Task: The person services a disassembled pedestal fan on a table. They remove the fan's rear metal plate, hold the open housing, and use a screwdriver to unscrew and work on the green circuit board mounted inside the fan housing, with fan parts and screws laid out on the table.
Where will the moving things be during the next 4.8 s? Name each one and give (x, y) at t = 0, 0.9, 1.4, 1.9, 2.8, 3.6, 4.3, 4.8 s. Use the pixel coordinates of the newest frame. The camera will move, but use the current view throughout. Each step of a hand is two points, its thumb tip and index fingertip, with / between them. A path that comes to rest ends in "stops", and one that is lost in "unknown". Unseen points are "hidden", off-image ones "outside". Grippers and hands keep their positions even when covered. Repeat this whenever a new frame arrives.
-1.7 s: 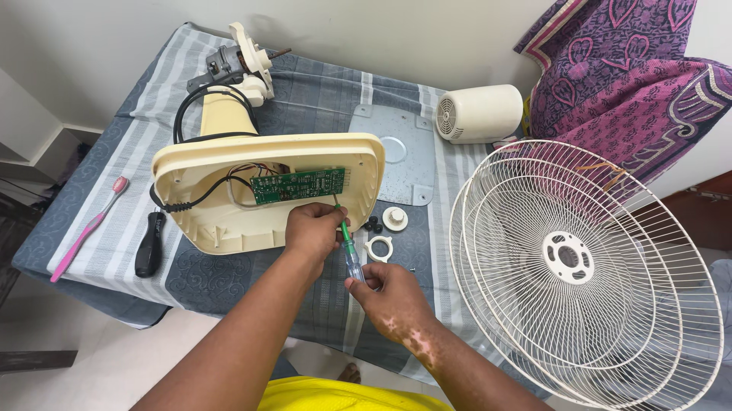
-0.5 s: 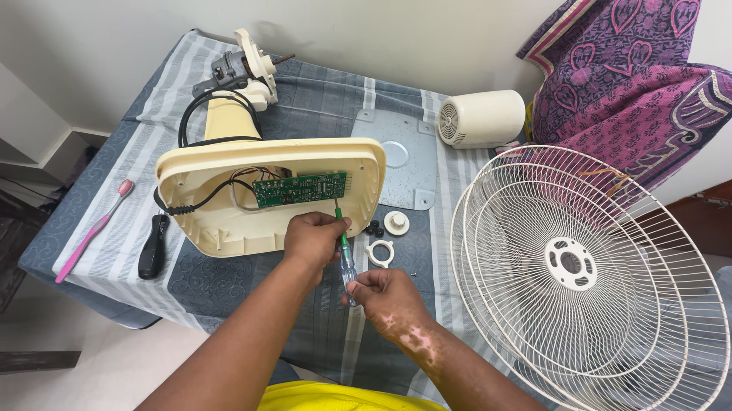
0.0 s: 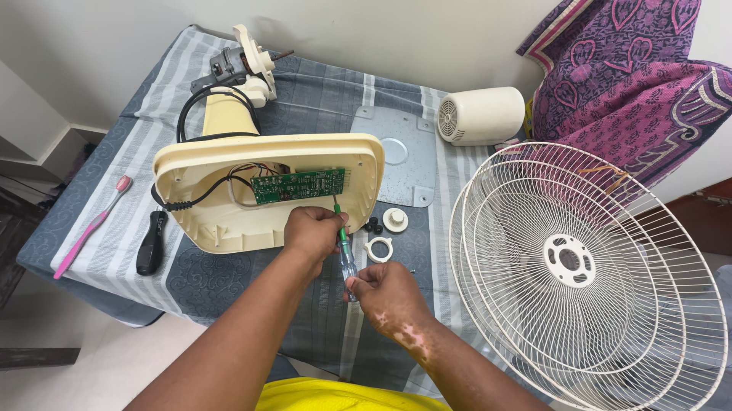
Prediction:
left hand: (346, 215)/(343, 223) (345, 213)/(345, 222) (346, 212)/(346, 221) (345, 213)/(347, 220) (351, 220)/(348, 229) (359, 237)/(340, 241) (357, 238)/(338, 245) (353, 244)/(337, 243)
right hand: (347, 281)/(349, 299) (343, 278)/(344, 298) (340, 278)/(347, 301) (340, 277)/(356, 301) (344, 286)/(354, 292) (337, 276)/(352, 291) (343, 283)/(352, 281) (336, 286)/(359, 276)

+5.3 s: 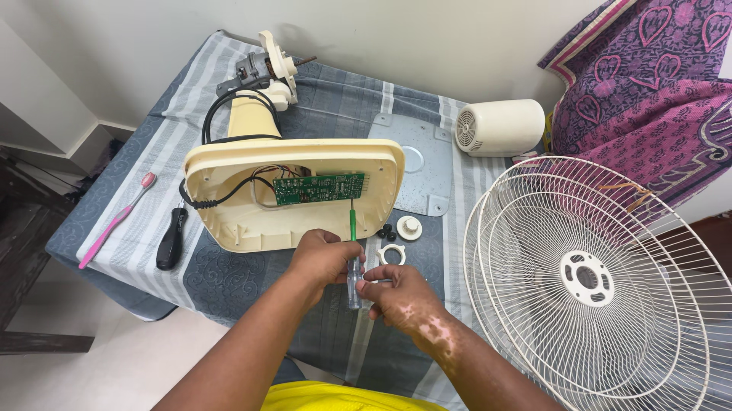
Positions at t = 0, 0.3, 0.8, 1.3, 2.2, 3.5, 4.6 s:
left hand: (360, 250)/(345, 246) (357, 243)/(351, 245) (370, 244)/(357, 253) (367, 250)/(346, 246) (375, 258)/(355, 267) (369, 248)/(362, 262) (361, 247)/(358, 261)

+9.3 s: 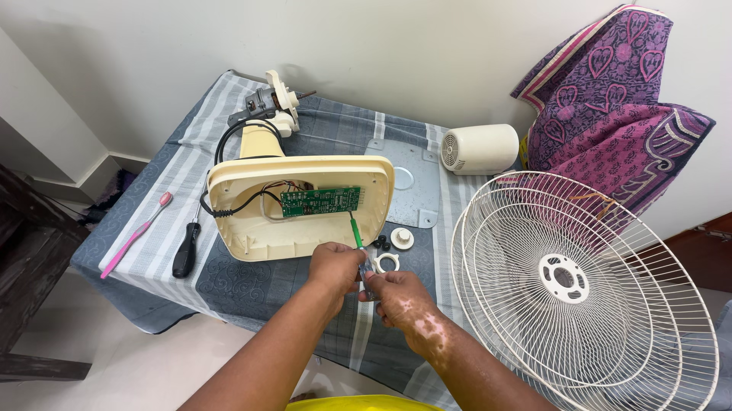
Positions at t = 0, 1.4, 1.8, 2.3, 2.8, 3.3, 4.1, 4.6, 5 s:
green screwdriver with clear handle: (360, 250) (359, 251) (359, 250) (359, 250) (358, 251) (359, 252) (355, 251) (355, 260) (356, 280)
small metal screw: hidden hidden hidden hidden hidden hidden hidden (344, 223) (353, 237)
left hand: (365, 252)/(357, 255) (369, 253)/(359, 264) (364, 254)/(368, 267) (366, 250)/(365, 266) (363, 251)/(366, 265) (359, 248)/(364, 262) (362, 247)/(363, 261) (362, 258)/(361, 275) (364, 281)/(364, 295)
right hand: (366, 275)/(364, 293) (361, 275)/(375, 288) (364, 270)/(361, 299) (358, 273)/(367, 294) (360, 273)/(367, 293) (369, 260)/(370, 292) (354, 276)/(368, 284) (356, 286)/(369, 294) (355, 311)/(366, 318)

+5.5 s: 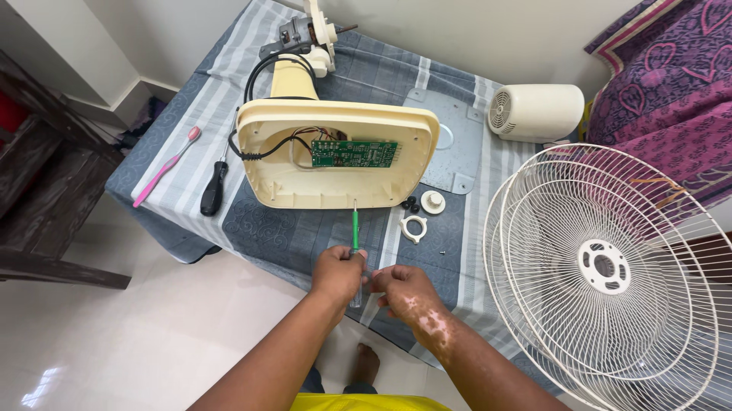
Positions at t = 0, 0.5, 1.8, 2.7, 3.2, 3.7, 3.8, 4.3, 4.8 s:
green screwdriver with clear handle: (356, 250) (341, 237) (360, 224) (439, 243) (417, 252) (382, 245) (374, 244) (360, 223) (352, 214)
small metal screw: (355, 200) (335, 186) (365, 178) (453, 201) (442, 253) stops
left hand: (364, 253)/(365, 262) (350, 242)/(351, 243) (368, 229)/(370, 229) (448, 250)/(445, 251) (426, 256)/(429, 263) (391, 246)/(392, 257) (382, 245)/(383, 258) (369, 223)/(372, 236) (360, 211)/(361, 223)
right hand: (374, 277)/(371, 284) (371, 257)/(367, 251) (375, 250)/(373, 236) (447, 274)/(452, 263) (435, 285)/(435, 268) (396, 268)/(388, 272) (386, 263)/(378, 285) (366, 259)/(357, 279) (354, 248)/(343, 266)

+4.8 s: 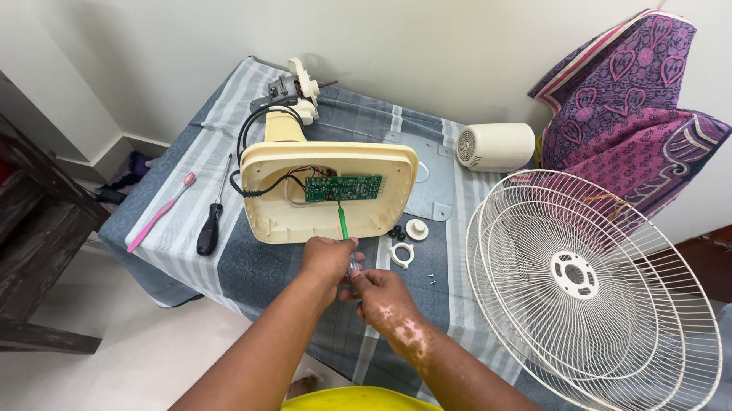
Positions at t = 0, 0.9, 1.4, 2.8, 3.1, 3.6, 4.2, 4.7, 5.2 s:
green screwdriver with clear handle: (347, 241) (348, 228) stops
left hand: (354, 238)/(354, 250) (354, 224)/(355, 238) (356, 221)/(357, 235) (353, 221)/(353, 234) (355, 221)/(356, 236) (356, 221)/(357, 235) (353, 215)/(357, 232) (358, 219)/(350, 235) (354, 217)/(358, 235)
right hand: (352, 272)/(342, 290) (351, 266)/(345, 280) (355, 264)/(352, 281) (352, 264)/(346, 278) (352, 264)/(348, 280) (353, 265)/(347, 278) (346, 264)/(357, 274) (346, 257)/(353, 273) (353, 256)/(343, 275)

